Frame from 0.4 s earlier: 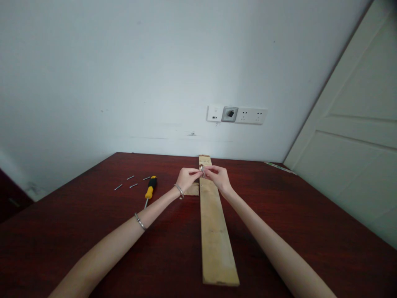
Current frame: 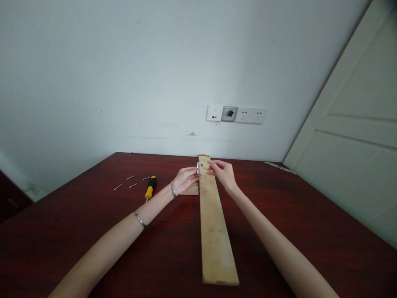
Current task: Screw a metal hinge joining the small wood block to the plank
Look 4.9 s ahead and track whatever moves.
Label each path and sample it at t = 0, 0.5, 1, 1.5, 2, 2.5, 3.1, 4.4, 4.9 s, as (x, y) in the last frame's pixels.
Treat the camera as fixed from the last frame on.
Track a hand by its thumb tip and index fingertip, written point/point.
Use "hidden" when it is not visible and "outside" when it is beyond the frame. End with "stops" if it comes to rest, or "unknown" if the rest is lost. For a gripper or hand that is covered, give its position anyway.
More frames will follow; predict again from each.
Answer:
small metal hinge: (198, 168) (197, 169) (200, 169) (203, 171) (204, 172) (202, 179) (200, 187) stops
left hand: (199, 170)/(200, 170) (200, 173)/(198, 172) (200, 169)/(199, 171) (204, 173)/(203, 173) (201, 173)/(202, 171) (201, 181)/(201, 179) (200, 188)/(198, 185) (197, 189)/(199, 187) (197, 189)/(199, 188)
right hand: (209, 163)/(207, 164) (212, 163)/(209, 163) (205, 167)/(206, 169) (205, 172)/(204, 176) (205, 173)/(204, 177) (206, 178)/(206, 182) (205, 189)/(205, 190) stops

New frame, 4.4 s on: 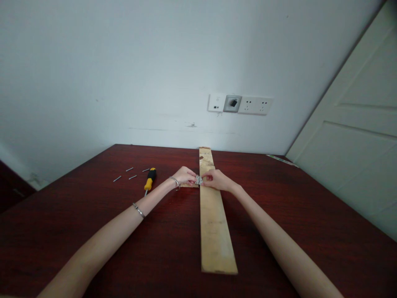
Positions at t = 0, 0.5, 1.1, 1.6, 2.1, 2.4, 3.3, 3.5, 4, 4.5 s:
left hand: (197, 181)/(199, 180) (197, 182)/(199, 180) (195, 179)/(196, 176) (192, 191)/(194, 176) (192, 190)/(195, 177) (192, 190)/(195, 177) (191, 191)/(196, 177) (193, 190)/(197, 177) (199, 187)/(199, 180) (199, 187)/(199, 179)

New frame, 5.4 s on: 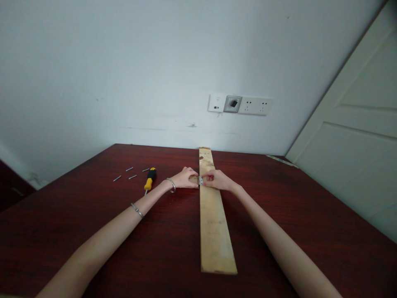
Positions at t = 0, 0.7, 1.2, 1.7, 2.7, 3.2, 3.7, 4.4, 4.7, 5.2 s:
metal screw: (132, 176) (132, 176) (132, 176) (132, 176) (147, 167) (201, 165) (203, 167) (204, 173) (203, 176) (202, 176)
left hand: (198, 188)/(198, 178) (198, 188)/(198, 178) (183, 155)/(184, 152) (133, 170)/(133, 171) (146, 168)/(146, 169) (200, 166)/(199, 167) (202, 168)/(201, 169) (199, 168)/(199, 170) stops
right hand: (205, 184)/(201, 179) (204, 183)/(201, 179) (207, 174)/(205, 173) (206, 177)/(203, 177) (208, 176)/(203, 175) (204, 168)/(201, 166) (203, 168)/(202, 167) (203, 172)/(203, 172) (202, 174)/(201, 174) (202, 174)/(200, 174)

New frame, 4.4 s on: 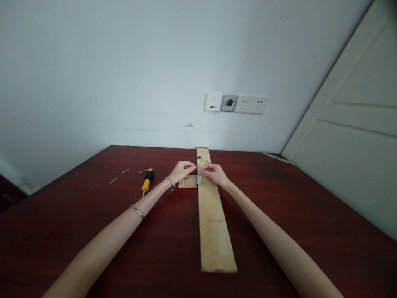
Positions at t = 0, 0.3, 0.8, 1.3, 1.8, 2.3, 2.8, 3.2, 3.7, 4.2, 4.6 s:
metal screw: (143, 171) (143, 171) (143, 171) (143, 171) (143, 171) (143, 171) (143, 171) (143, 171) (144, 170) (179, 159) (200, 166)
left hand: (197, 168)/(197, 170) (195, 167)/(196, 169) (195, 167)/(196, 170) (195, 168)/(196, 170) (195, 168)/(196, 171) (193, 164)/(194, 165) (143, 166)/(145, 168) (139, 173)/(140, 173) (140, 173)/(140, 173) (176, 161)/(177, 163) (197, 168)/(197, 169)

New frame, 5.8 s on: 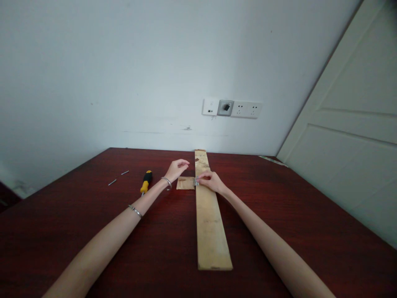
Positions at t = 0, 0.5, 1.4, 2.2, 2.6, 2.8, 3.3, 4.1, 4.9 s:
metal screw: (112, 182) (112, 182) hidden (112, 182) (113, 182) (117, 179) (183, 162) (198, 169) (200, 171)
left hand: (187, 167)/(189, 165) (187, 168)/(189, 166) (156, 158)/(157, 157) (111, 184)/(109, 186) (111, 184)/(110, 185) (115, 180)/(115, 182) (182, 164)/(182, 165) (199, 170)/(198, 171) (190, 193)/(191, 175)
right hand: (197, 181)/(197, 180) (197, 184)/(196, 181) (202, 178)/(198, 178) (202, 179)/(198, 179) (202, 178)/(198, 179) (202, 178)/(198, 179) (201, 172)/(199, 172) (199, 168)/(199, 169) (201, 171)/(201, 172)

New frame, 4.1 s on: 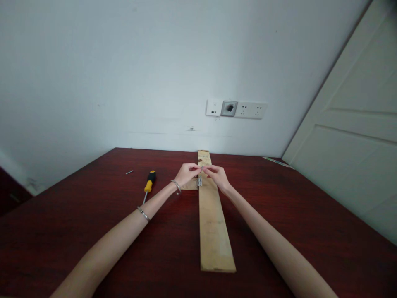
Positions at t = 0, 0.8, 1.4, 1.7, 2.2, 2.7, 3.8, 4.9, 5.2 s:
metal screw: (202, 169) (204, 172) (204, 172) (203, 173) (197, 177) (196, 178) (196, 179) hidden hidden
left hand: (202, 170)/(201, 171) (193, 194)/(194, 176) (191, 191)/(192, 179) (192, 191)/(192, 179) (193, 192)/(192, 179) (193, 191)/(193, 179) (193, 191)/(193, 179) (193, 193)/(194, 178) (188, 178)/(188, 170)
right hand: (203, 169)/(202, 170) (204, 172)/(205, 172) (204, 172)/(204, 173) (203, 173)/(204, 173) (198, 174)/(198, 174) (197, 176)/(197, 176) (197, 178)/(196, 178) (202, 173)/(199, 173) (202, 172)/(199, 173)

